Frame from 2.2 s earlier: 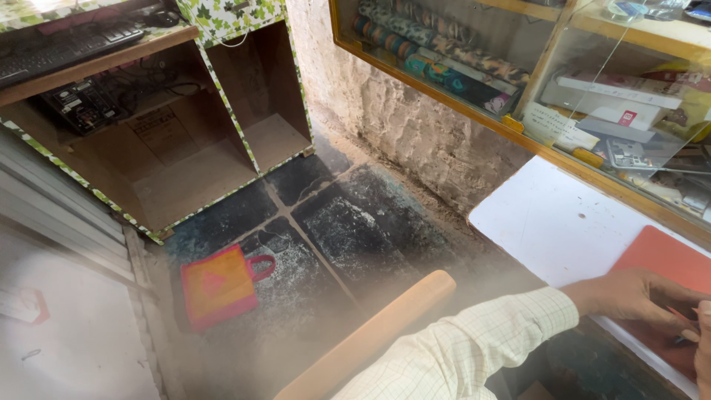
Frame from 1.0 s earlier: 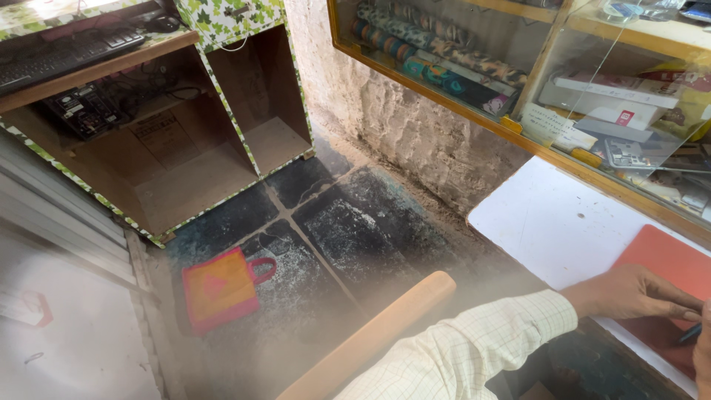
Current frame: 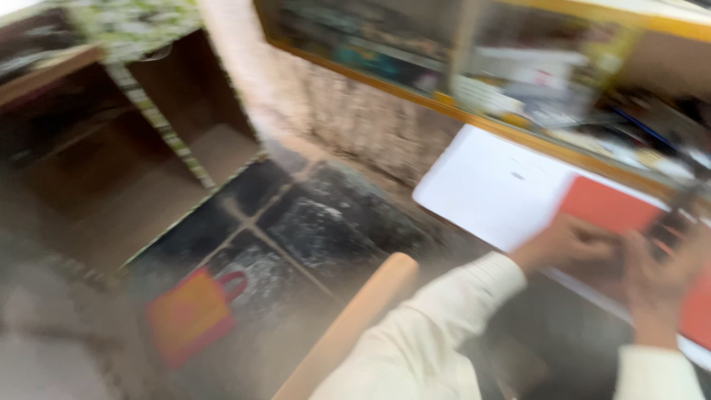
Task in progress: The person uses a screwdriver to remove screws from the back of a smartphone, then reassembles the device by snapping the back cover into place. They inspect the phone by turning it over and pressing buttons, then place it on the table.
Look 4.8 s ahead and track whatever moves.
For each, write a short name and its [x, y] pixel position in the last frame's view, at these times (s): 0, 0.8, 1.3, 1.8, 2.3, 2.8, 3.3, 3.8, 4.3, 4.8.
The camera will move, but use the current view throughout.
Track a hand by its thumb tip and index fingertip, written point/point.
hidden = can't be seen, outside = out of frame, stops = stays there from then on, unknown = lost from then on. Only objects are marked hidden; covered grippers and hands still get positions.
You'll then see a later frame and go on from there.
black and blue Vivo smartphone: [672, 222] outside [681, 255] [636, 265] stops
left hand: [613, 250]/[622, 239] [614, 238]/[620, 212] [602, 226]/[606, 195] [545, 351]/[550, 343] [486, 335]/[479, 330] [433, 264]/[477, 272] [408, 244]/[474, 225] [433, 245]/[502, 231] [430, 244]/[497, 228] [425, 245]/[492, 227]
right hand: [635, 243]/[664, 232] [693, 252]/outside [668, 268]/[668, 247] [531, 379]/[535, 358] [567, 330]/[581, 307] [536, 312]/[544, 278] [461, 345]/[463, 289] [486, 358]/[485, 348] [563, 338]/[576, 317] [493, 356]/[500, 310]

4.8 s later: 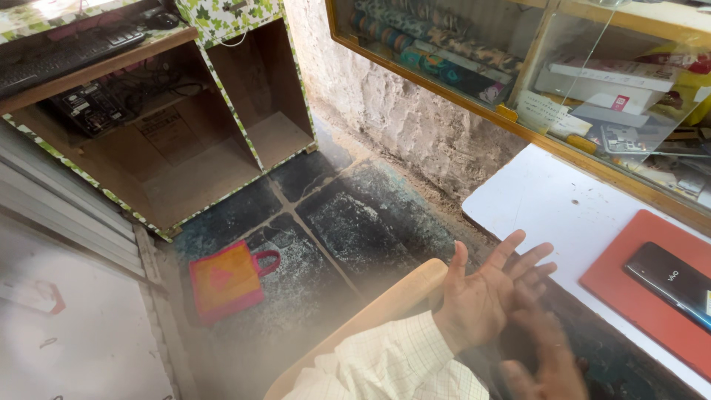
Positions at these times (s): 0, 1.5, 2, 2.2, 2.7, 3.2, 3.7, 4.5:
black and blue Vivo smartphone: [678, 283] [678, 283] [678, 283] [678, 283] [670, 285] [676, 264] [653, 237] outside
left hand: [453, 240]/[525, 231] [456, 241]/[530, 233] [461, 247]/[536, 241] [461, 246]/[537, 239] [491, 266]/[542, 277] [506, 355]/[488, 317] [502, 371]/[492, 327] [517, 361]/[504, 316]
right hand: [511, 362]/[524, 318] [510, 347]/[512, 334] [590, 322]/[594, 315] [582, 317]/[587, 310] [636, 296]/[639, 296] [637, 271]/[642, 280] [626, 264]/[635, 261] outside

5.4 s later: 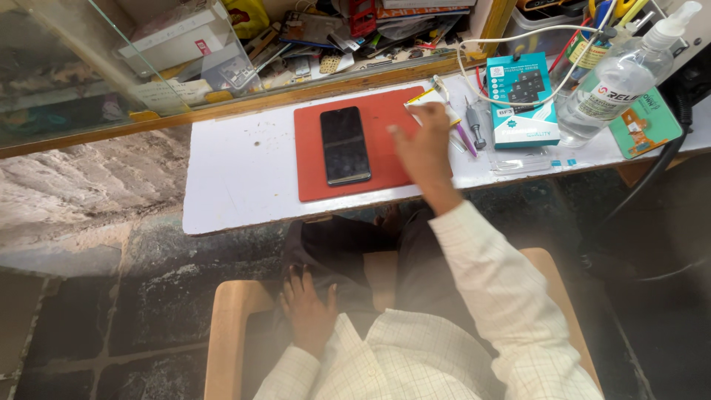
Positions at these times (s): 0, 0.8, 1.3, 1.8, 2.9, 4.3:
black and blue Vivo smartphone: [344, 146] [344, 146] [344, 146] [344, 146] [344, 146] [370, 136]
teal cardboard box: [521, 100] [518, 98] [515, 90] [503, 101] [502, 110] [502, 110]
white and yellow phone battery: [431, 108] [431, 108] [431, 108] [431, 108] [427, 113] [420, 127]
right hand: [393, 130]/[408, 112] [495, 137]/[533, 123] [532, 94]/[532, 111] [486, 137]/[509, 125] [441, 120]/[440, 113] [373, 142]/[377, 136]

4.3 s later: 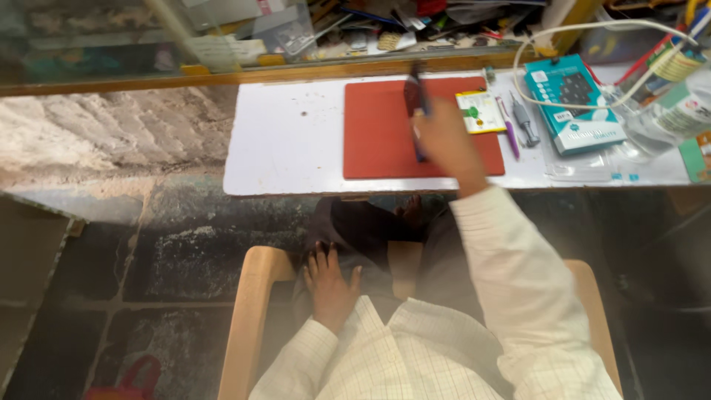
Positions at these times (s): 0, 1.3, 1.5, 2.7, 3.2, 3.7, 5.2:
black and blue Vivo smartphone: [417, 111] [401, 93] stops
left hand: [357, 266]/[331, 242] [396, 102]/[393, 94] [398, 103]/[395, 95] [396, 100]/[394, 93] [398, 98]/[395, 92] [397, 101]/[393, 93] [396, 100]/[382, 85]
right hand: [417, 118]/[422, 113] [423, 102]/[432, 79] [425, 102]/[435, 81] [425, 107]/[437, 78] [427, 102]/[441, 76] [427, 101]/[440, 77] [440, 100]/[438, 78]

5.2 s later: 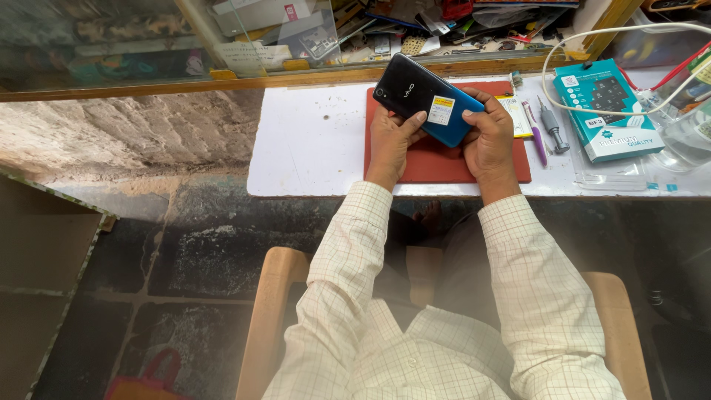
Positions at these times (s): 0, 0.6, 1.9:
black and blue Vivo smartphone: [428, 100] [429, 99] [424, 122]
left hand: [422, 112]/[408, 97] [417, 108]/[409, 98] [377, 107]/[362, 94]
right hand: [466, 113]/[465, 91] [454, 114]/[465, 93] [418, 143]/[440, 121]

